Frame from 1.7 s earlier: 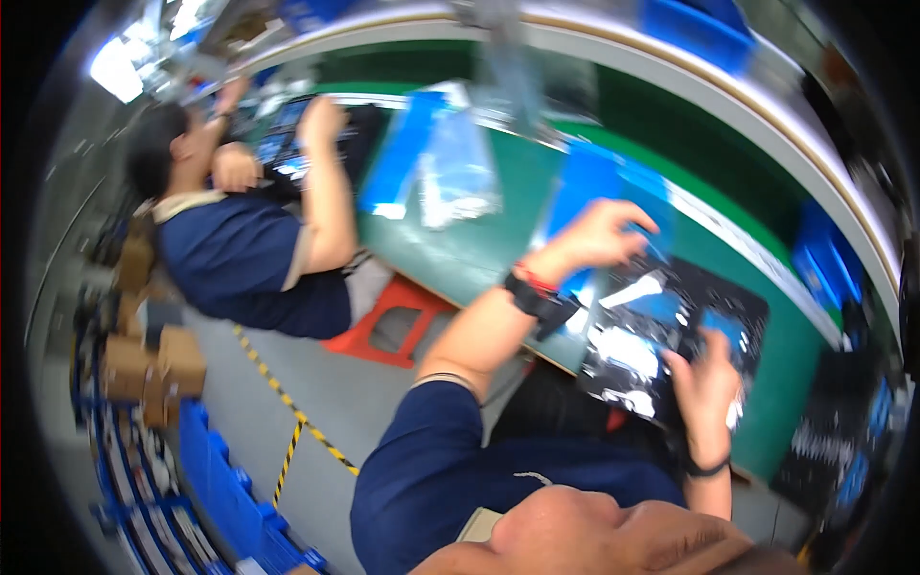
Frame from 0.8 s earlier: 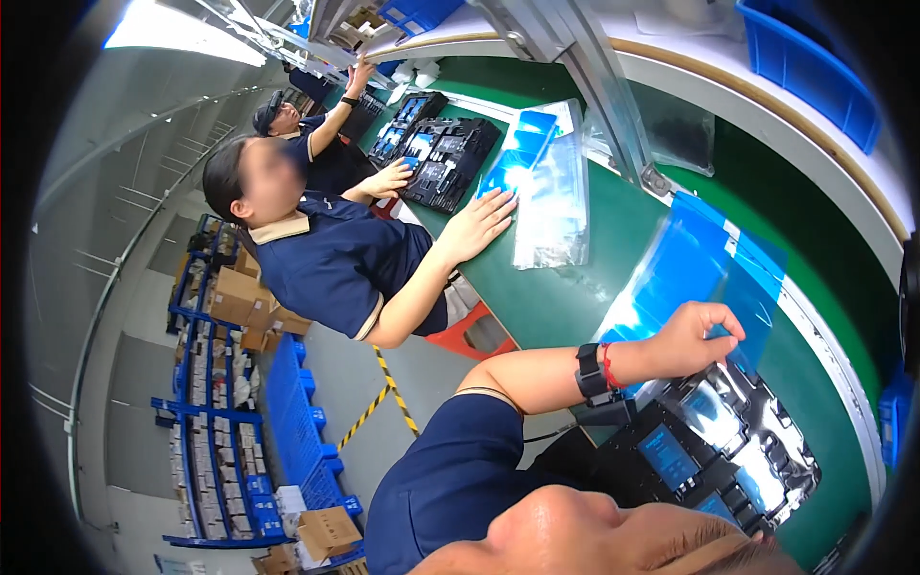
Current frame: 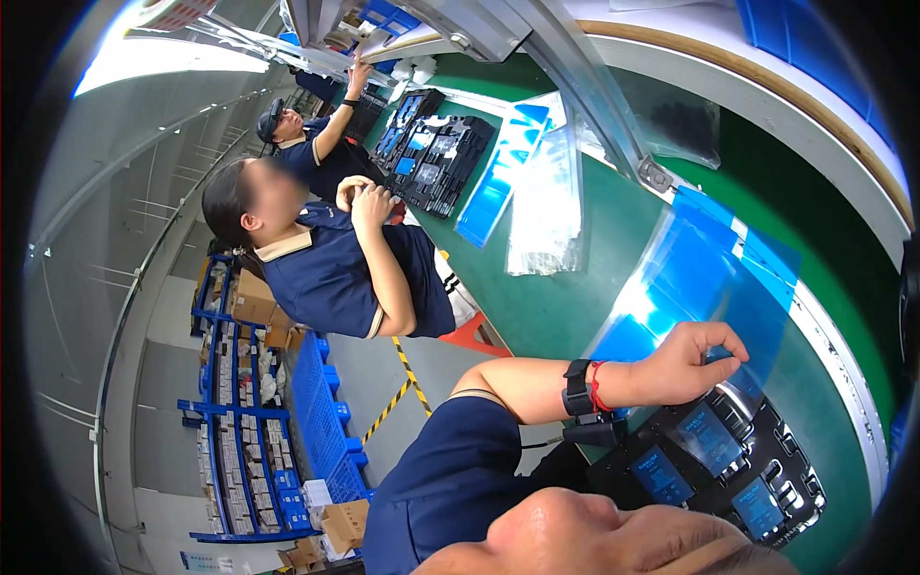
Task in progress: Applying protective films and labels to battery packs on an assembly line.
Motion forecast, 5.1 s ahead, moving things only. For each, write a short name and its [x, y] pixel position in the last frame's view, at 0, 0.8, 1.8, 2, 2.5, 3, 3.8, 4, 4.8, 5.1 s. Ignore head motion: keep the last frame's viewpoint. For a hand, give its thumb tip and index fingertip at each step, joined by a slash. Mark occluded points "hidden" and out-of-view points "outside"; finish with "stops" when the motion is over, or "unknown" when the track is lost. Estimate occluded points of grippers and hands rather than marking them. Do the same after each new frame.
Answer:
clear film backing sheet: [755, 319] [753, 316] [751, 322] [752, 323] [752, 325] [753, 324] [754, 324] [754, 325] [755, 326] [701, 334]
right hand: [761, 560]/[759, 570] [762, 558]/[761, 567] [760, 559]/[760, 567] [757, 566]/[759, 570] [757, 565]/[756, 572] [758, 564]/[758, 572] [760, 563]/[759, 571] [759, 563]/[759, 570] [761, 555]/[771, 554] [771, 532]/[776, 531]

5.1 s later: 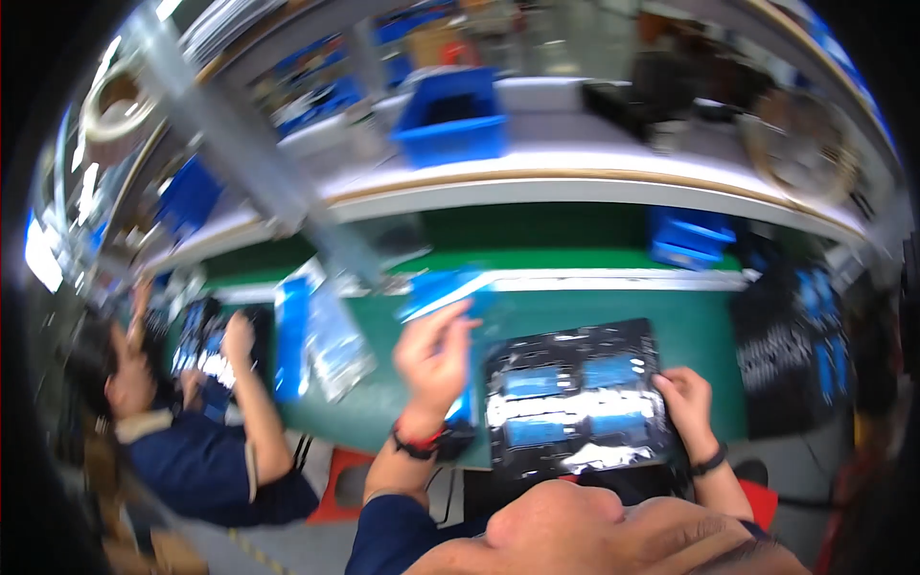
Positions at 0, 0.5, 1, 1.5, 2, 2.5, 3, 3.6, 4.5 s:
black tray of blue-filmed batteries: [576, 401] [594, 403] [606, 387] [601, 386] [601, 392] [627, 389] [828, 343] [832, 331] hidden
clear film backing sheet: [467, 316] hidden hidden hidden hidden hidden [348, 417] [285, 417] [548, 316]
left hand: [458, 326]/[458, 306] [320, 517]/[259, 485] outside outside outside outside [337, 564]/[298, 542] [317, 520]/[286, 501] [543, 342]/[542, 306]
right hand: [660, 382]/[664, 380] [655, 394]/[647, 379] [671, 389]/[676, 369] [667, 403]/[681, 374] [684, 400]/[696, 372] [699, 396]/[702, 365] [841, 408]/[850, 396] [836, 394]/[848, 388] [685, 334]/[682, 318]

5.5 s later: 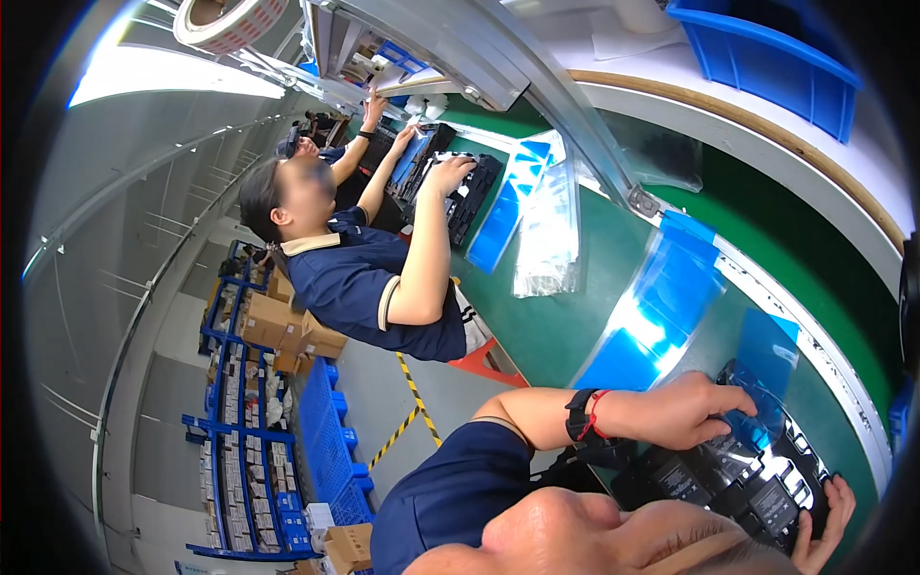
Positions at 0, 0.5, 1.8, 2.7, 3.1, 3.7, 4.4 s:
clear film backing sheet: [755, 388] [754, 393] [746, 391] [745, 395] [745, 393] [751, 394] [730, 289]
left hand: [722, 432]/[751, 410] [720, 435]/[747, 416] [715, 427]/[742, 414] [725, 401]/[750, 384] [725, 402]/[749, 384] [727, 398]/[751, 382] [715, 305]/[722, 259]
right hand: [813, 510]/[832, 481] [813, 511]/[833, 480] [805, 509]/[826, 482] [774, 498]/[791, 490] [758, 527]/[766, 524] [727, 558]/[738, 554] [712, 470]/[725, 442]

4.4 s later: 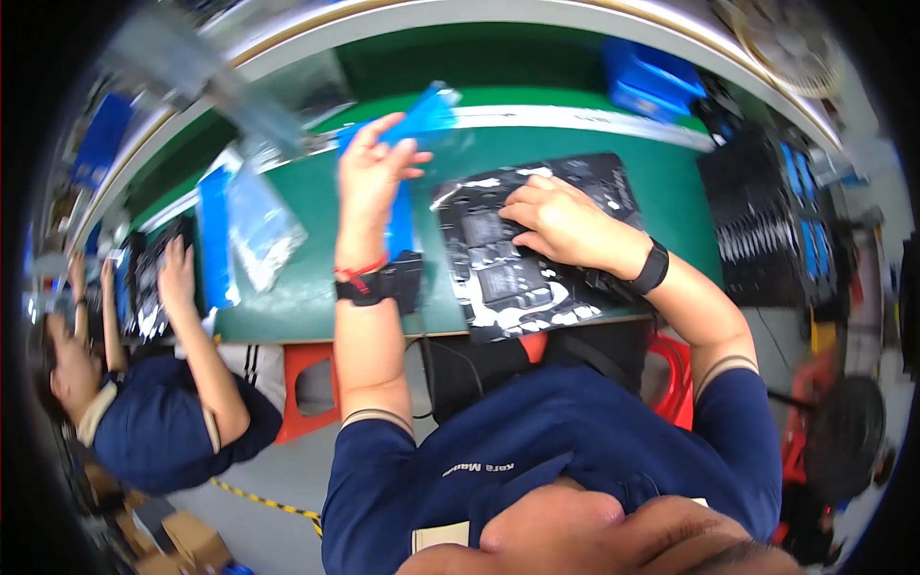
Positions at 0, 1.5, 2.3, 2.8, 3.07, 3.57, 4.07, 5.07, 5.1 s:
clear film backing sheet: [424, 126] [453, 120] [452, 132] [501, 181] [480, 169] [404, 143] [409, 146] [480, 164] [490, 166]
blue protective film: hidden hidden hidden [504, 181] [491, 190] [511, 221] stops
left hand: [420, 141]/[405, 117] [448, 135]/[442, 112] [446, 144]/[442, 121] [490, 179]/[494, 168] [463, 153]/[476, 154] [386, 138]/[381, 121] [391, 141]/[384, 122] [459, 172]/[450, 123] [465, 177]/[454, 122]
right hand: [530, 243]/[515, 217] [540, 285]/[530, 250] [547, 252]/[548, 237] [530, 169]/[536, 157] [543, 181]/[548, 174] [534, 203]/[542, 208] [532, 209]/[536, 211] [529, 190]/[546, 141] [529, 190]/[543, 143]

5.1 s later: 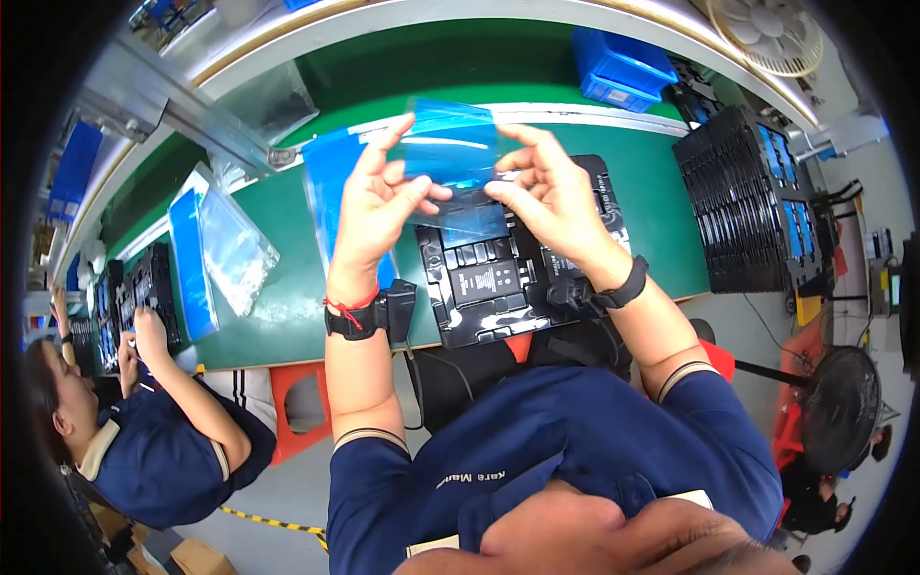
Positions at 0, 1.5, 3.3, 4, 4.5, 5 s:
clear film backing sheet: [451, 165] [435, 159] [456, 188] [427, 162] [429, 170] [429, 172]
blue protective film: [451, 167] [561, 207] hidden [561, 206] stops
blue protective film: hidden [440, 155] [460, 172] [589, 255] [577, 259] [575, 259]
blue protective film: hidden [436, 124] hidden [414, 125] [427, 135] [429, 138]
left hand: [427, 180]/[411, 123] [418, 182]/[425, 150] [430, 167]/[424, 170] [397, 159]/[385, 132] [405, 166]/[391, 126] [411, 167]/[398, 126]
right hand: [495, 186]/[506, 136] [570, 192]/[579, 196] [497, 168]/[506, 159] [606, 241]/[615, 247] [590, 249]/[600, 253] [588, 251]/[597, 254]

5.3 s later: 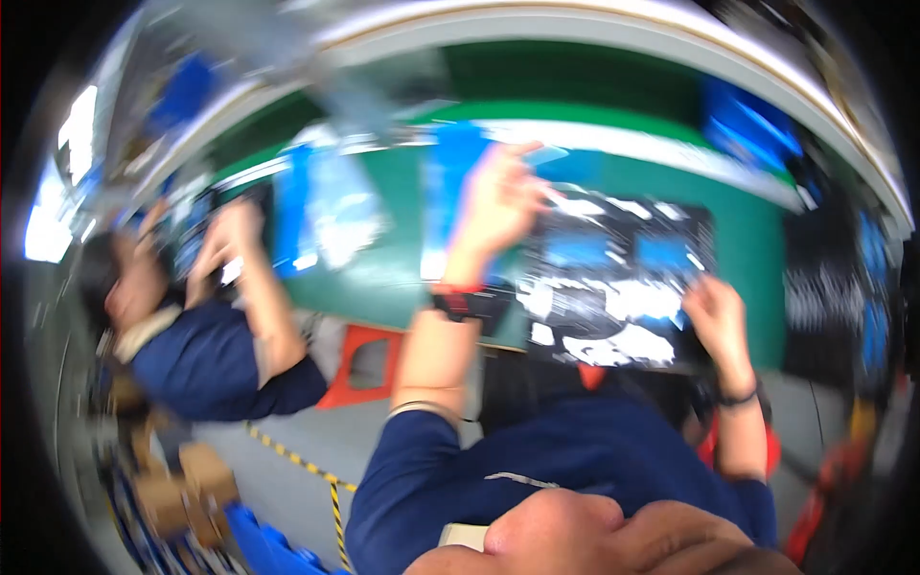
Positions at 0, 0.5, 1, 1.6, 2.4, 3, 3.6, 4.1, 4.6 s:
clear film backing sheet: [546, 170] [565, 161] [563, 239] [593, 309] [585, 361] [551, 387] [498, 321] [491, 324] [488, 309]
blue protective film: [538, 155] [568, 148] hidden hidden hidden [570, 354] [580, 304] stops
left hand: [546, 185]/[539, 148] [549, 170]/[550, 126] [550, 258]/[536, 185] [591, 324]/[586, 261] [578, 354]/[584, 349] [554, 363]/[567, 350] [540, 327]/[531, 293] [553, 330]/[537, 287] [553, 333]/[551, 300]
right hand: [689, 298]/[697, 305] [687, 281]/[696, 285] [695, 262]/[709, 256] [609, 323]/[605, 315] [669, 306]/[667, 302] [597, 344]/[603, 334] [599, 291]/[610, 297] stops

